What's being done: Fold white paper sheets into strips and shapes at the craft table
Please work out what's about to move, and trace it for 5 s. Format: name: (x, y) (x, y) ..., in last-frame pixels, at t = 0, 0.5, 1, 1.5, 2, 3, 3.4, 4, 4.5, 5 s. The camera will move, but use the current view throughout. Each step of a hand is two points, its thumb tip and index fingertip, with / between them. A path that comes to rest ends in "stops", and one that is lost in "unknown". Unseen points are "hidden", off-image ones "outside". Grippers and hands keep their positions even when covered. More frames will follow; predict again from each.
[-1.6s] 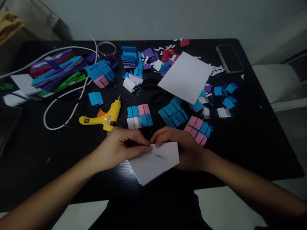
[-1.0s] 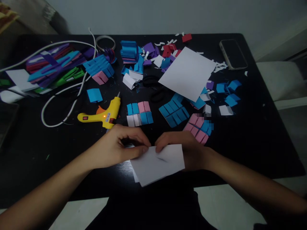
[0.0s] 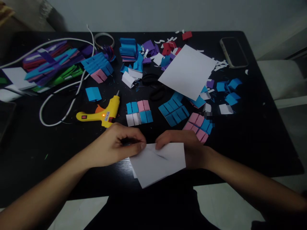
folded white paper sheet: (157, 164) (155, 163) (150, 171) (147, 178) (143, 176) (146, 170) (151, 172) (151, 169) (146, 178) (148, 173)
left hand: (143, 144)/(145, 150) (146, 152)/(146, 156) (149, 157)/(150, 161) (152, 161)/(150, 163) (152, 151)/(149, 158) (152, 145)/(153, 147) (155, 151)/(155, 154) (148, 150)/(148, 157) (153, 160)/(153, 162) (151, 145)/(152, 147)
right hand: (160, 161)/(157, 152) (158, 164)/(156, 154) (156, 164)/(154, 159) (154, 166)/(152, 160) (154, 160)/(149, 147) (155, 155)/(150, 143) (157, 166)/(154, 153) (158, 167)/(157, 154) (158, 166)/(153, 156) (156, 155)/(154, 139)

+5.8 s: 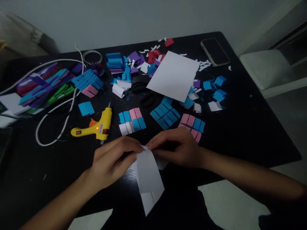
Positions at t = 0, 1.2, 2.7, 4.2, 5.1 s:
folded white paper sheet: (149, 177) (144, 169) (144, 177) (145, 163) (141, 172)
left hand: (139, 153)/(142, 150) (138, 147)/(138, 145) (146, 156)/(143, 146) (140, 144)/(142, 142) (139, 146)/(142, 140)
right hand: (151, 156)/(147, 151) (149, 149)/(147, 146) (150, 165)/(139, 155) (150, 157)/(147, 142) (151, 154)/(143, 149)

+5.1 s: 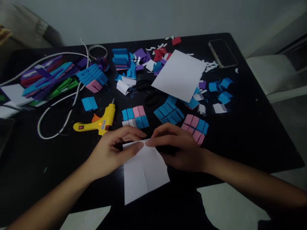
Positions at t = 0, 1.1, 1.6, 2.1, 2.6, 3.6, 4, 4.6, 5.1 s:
left hand: (142, 144)/(145, 138) (140, 145)/(142, 142) (146, 146)/(144, 143) (149, 148)/(148, 148) (146, 143)/(145, 142) (142, 140)/(144, 137) (144, 142)/(143, 138) (143, 143)/(146, 141) (144, 143)/(146, 140)
right hand: (154, 152)/(147, 148) (153, 149)/(148, 141) (158, 145)/(148, 146) (151, 148)/(149, 144) (151, 140)/(150, 139) (154, 146)/(153, 146) (153, 151)/(148, 143) (154, 151)/(150, 141) (153, 153)/(150, 140)

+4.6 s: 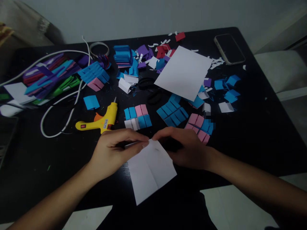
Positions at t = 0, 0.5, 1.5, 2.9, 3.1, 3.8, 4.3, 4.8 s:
folded white paper sheet: (150, 169) (149, 165) (146, 172) (146, 177) (146, 178) (148, 166) (147, 160) (144, 171)
left hand: (146, 144)/(148, 141) (147, 143)/(149, 140) (152, 150)/(150, 146) (153, 154)/(151, 158) (151, 155)/(150, 158) (150, 146)/(149, 153) (147, 142)/(147, 153) (150, 145)/(150, 151)
right hand: (156, 152)/(153, 141) (156, 153)/(153, 140) (154, 157)/(149, 145) (152, 161)/(146, 149) (152, 162)/(146, 148) (153, 158)/(149, 142) (152, 158)/(149, 140) (153, 159)/(147, 144)

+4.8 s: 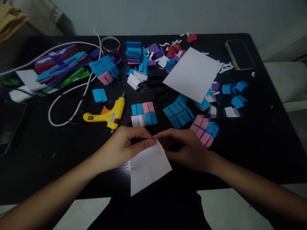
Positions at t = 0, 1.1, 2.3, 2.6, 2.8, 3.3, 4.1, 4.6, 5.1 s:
folded white paper sheet: (149, 166) (148, 172) (150, 176) (150, 173) (150, 174) (150, 173) (152, 168) (153, 163) (160, 158)
left hand: (156, 141)/(155, 148) (157, 154)/(154, 159) (156, 154)/(154, 158) (155, 154)/(153, 158) (157, 155)/(154, 158) (156, 155)/(156, 158) (155, 149)/(152, 154) (153, 140)/(151, 147) (153, 137)/(148, 146)
right hand: (158, 156)/(153, 140) (157, 161)/(152, 145) (156, 161)/(152, 146) (156, 160)/(150, 146) (156, 160)/(150, 146) (156, 161)/(150, 147) (158, 159)/(152, 144) (164, 144)/(154, 131) (158, 145)/(154, 138)

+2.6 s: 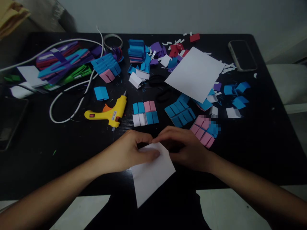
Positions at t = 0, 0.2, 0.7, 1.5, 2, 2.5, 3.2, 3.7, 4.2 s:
folded white paper sheet: (151, 172) (151, 173) (151, 172) (153, 167) (154, 161) (161, 157) (156, 167) (154, 167) (153, 162)
left hand: (156, 152)/(154, 157) (158, 154)/(155, 157) (157, 154)/(157, 157) (156, 147)/(153, 153) (155, 139)/(152, 146) (154, 136)/(149, 145) (153, 137)/(153, 140) (153, 137)/(151, 143) (153, 132)/(156, 141)
right hand: (157, 158)/(152, 145) (157, 158)/(151, 145) (157, 160)/(151, 146) (159, 158)/(154, 142) (166, 143)/(156, 130) (160, 143)/(156, 137) (159, 146)/(152, 140) (158, 152)/(151, 144) (158, 148)/(155, 147)

